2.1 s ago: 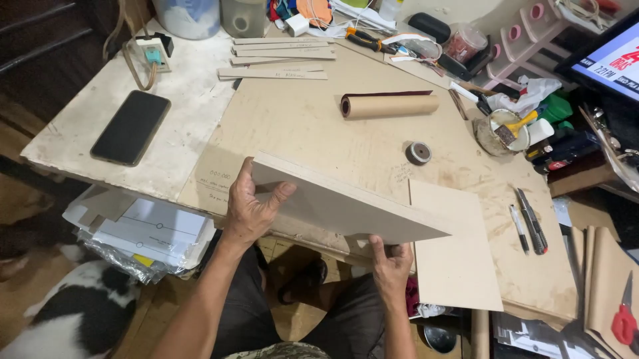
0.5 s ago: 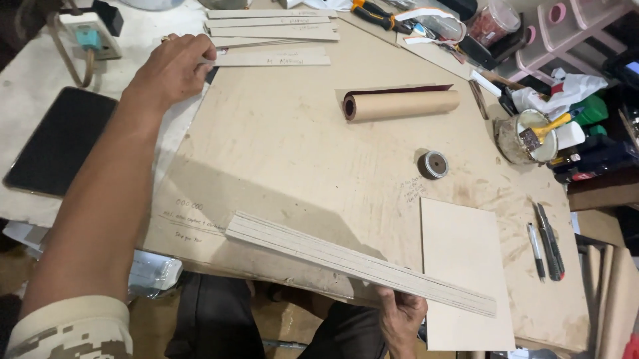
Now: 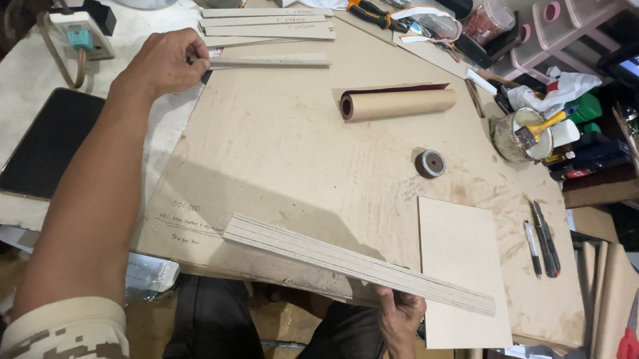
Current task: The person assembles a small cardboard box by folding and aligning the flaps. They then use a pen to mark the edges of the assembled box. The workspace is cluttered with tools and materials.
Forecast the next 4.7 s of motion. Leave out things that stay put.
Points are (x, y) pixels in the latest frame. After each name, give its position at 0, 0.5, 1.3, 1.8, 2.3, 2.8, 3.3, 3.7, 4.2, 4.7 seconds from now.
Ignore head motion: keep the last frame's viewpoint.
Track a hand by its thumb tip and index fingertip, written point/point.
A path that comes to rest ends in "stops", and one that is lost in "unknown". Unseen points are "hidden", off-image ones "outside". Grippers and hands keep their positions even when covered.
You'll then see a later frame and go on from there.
thick stack of cardboard sheets: (354, 265) (353, 265) (351, 266) (353, 266) (351, 265) (344, 258) (326, 248) (309, 229) (295, 240) (322, 257)
left hand: (203, 63)/(205, 64) (203, 55)/(197, 51) (212, 66)/(206, 62) (216, 72)/(206, 70) (214, 65)/(204, 67) (227, 72)/(218, 63) (268, 259)/(254, 223) (249, 242)/(235, 193) (240, 237)/(222, 188) (243, 249)/(183, 183)
right hand: (383, 281)/(384, 298) (381, 281)/(382, 296) (382, 282)/(384, 274) (383, 281)/(381, 282) (382, 281)/(384, 272) (382, 283)/(388, 273) (386, 289)/(386, 292) (379, 291)/(382, 263) (368, 293)/(374, 271) (395, 309)/(444, 274)

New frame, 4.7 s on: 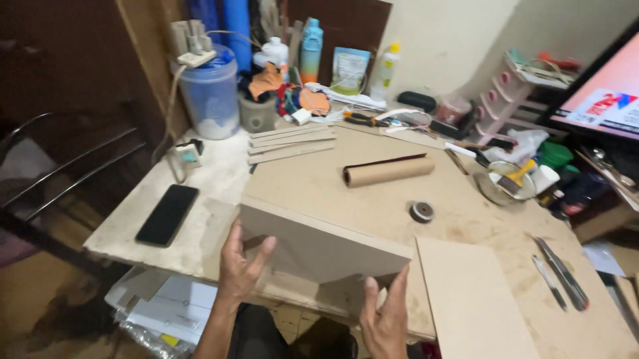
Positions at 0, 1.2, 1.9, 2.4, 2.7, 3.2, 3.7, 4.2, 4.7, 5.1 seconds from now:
thick stack of cardboard sheets: (319, 249) (323, 259) (327, 257) (311, 263) (306, 263) (317, 263) (319, 259) (319, 258) (318, 259) (307, 261)
left hand: (271, 239)/(241, 213) (259, 233)/(252, 230) (240, 222)/(263, 221) (234, 230)/(258, 226) (227, 231)/(252, 228) (270, 242)/(255, 221) (270, 249)/(235, 230) (267, 250)/(234, 232) stops
right hand: (369, 279)/(411, 265) (387, 279)/(387, 277) (386, 280)/(388, 288) (381, 282)/(381, 284) (379, 285)/(386, 296) (384, 288)/(389, 299) (385, 282)/(396, 299) (384, 281)/(395, 297) (381, 282)/(384, 274) (316, 234)/(311, 227)

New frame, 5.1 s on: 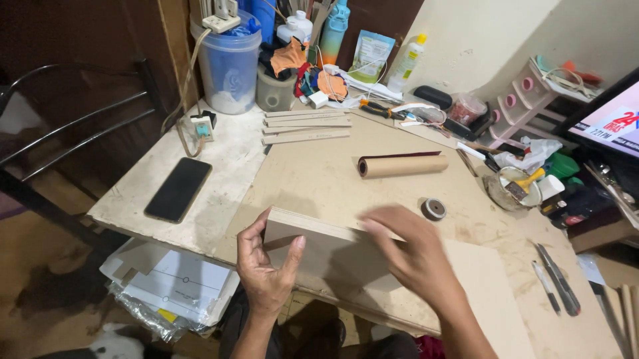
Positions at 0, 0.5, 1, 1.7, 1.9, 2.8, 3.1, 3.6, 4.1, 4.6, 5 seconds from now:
thick stack of cardboard sheets: (344, 254) (337, 256) (343, 260) (310, 256) (304, 253) (324, 209) (319, 191) (327, 193) stops
rectangular cardboard sheet: (477, 297) (477, 297) (477, 297) (477, 297) (477, 297) (507, 328) (522, 320) (402, 267) (388, 269) (385, 261) (399, 267)
rectangular cardboard sheet: hidden hidden (339, 225) (591, 240) (525, 317) (502, 327) hidden hidden hidden hidden hidden
left hand: (299, 242)/(269, 221) (296, 245)/(268, 222) (298, 245)/(270, 222) (291, 242)/(269, 220) (278, 240)/(254, 242) (303, 172)/(294, 170) (305, 157)/(274, 137) (340, 250)/(333, 224) (334, 249)/(313, 255) (332, 242)/(299, 254) (341, 250)/(331, 233)
right hand: (366, 229)/(357, 220) (296, 217)/(295, 229) (297, 208)/(297, 219) (598, 355)/outside outside outside/(505, 358) outside (435, 290)/(437, 272) (427, 282)/(426, 278) (427, 278)/(427, 274) (425, 284)/(445, 301)

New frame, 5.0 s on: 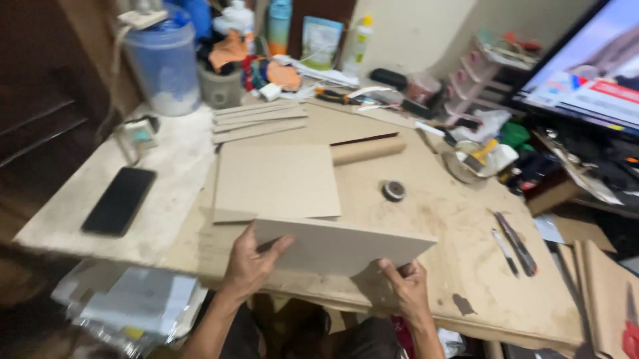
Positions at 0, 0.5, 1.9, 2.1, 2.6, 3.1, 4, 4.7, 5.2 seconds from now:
rectangular cardboard sheet: (341, 248) (336, 249) (347, 246) (341, 247) (337, 251) (334, 250) (323, 242) stops
left hand: (289, 239)/(280, 224) (290, 231)/(267, 197) (272, 221)/(271, 219) (289, 235)/(268, 221) (293, 237)/(253, 209) (294, 246)/(262, 214) (280, 248)/(255, 229) (280, 246)/(253, 226) (281, 244)/(256, 219)
right hand: (383, 262)/(403, 276) (386, 263)/(409, 281) (405, 266)/(403, 270) (404, 266)/(402, 275) stops

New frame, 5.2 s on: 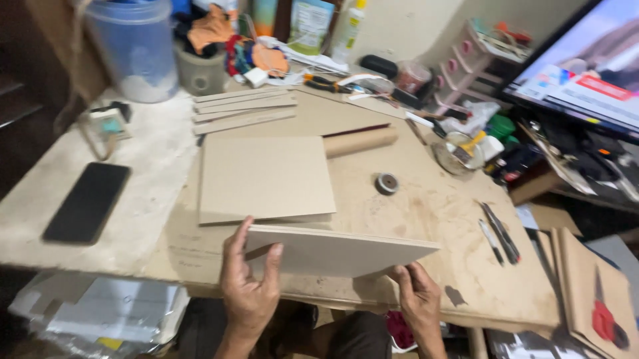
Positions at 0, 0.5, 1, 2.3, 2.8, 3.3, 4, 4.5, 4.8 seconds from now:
rectangular cardboard sheet: (334, 253) (325, 254) (319, 253) (319, 248) (331, 250) (335, 248) (300, 226) (352, 237) (417, 253)
left hand: (277, 250)/(249, 222) (270, 251)/(238, 227) (266, 250)/(230, 228) (264, 240)/(237, 214) (267, 245)/(241, 217) (269, 244)/(243, 216) (244, 229)/(229, 221) (220, 160)/(181, 151) (228, 159)/(192, 152)
right hand: (399, 268)/(393, 276) (396, 269)/(392, 283) (396, 269)/(405, 291) (396, 269)/(387, 269) (394, 267)/(389, 279) (395, 268)/(388, 276) (359, 245)/(358, 229) (415, 258)/(429, 255) (478, 295)/(470, 285)

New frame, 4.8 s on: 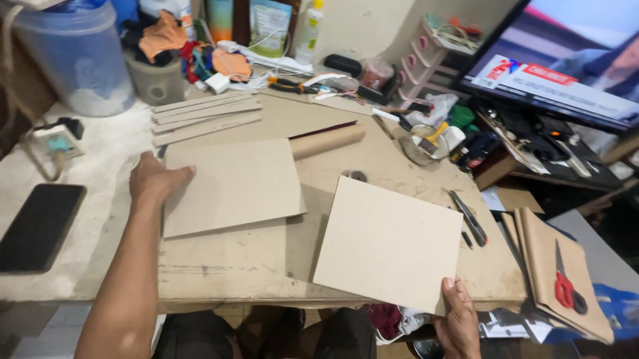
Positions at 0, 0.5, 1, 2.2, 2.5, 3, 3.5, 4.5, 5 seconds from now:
thick stack of cardboard sheets: (233, 186) (241, 197) (258, 224) (274, 232) (281, 235) (267, 237) (269, 240) (283, 233) (288, 235)
rectangular cardboard sheet: (389, 244) (414, 251) (359, 204) hidden hidden hidden hidden hidden hidden
left hand: (193, 168)/(155, 163) (185, 164)/(183, 155) (208, 214)/(201, 177) (224, 228)/(201, 196) (232, 237)/(183, 212) (226, 236)/(198, 205) (226, 229)/(198, 198) (208, 209)/(216, 202) (184, 211)/(213, 199)
right hand: (447, 279)/(440, 270) (470, 291)/(466, 292) (392, 252)/(388, 231) (329, 242)/(339, 221) (335, 243)/(341, 229) (331, 243)/(338, 230) (331, 246)/(335, 239) (334, 245)/(340, 232) (335, 247)/(340, 232)

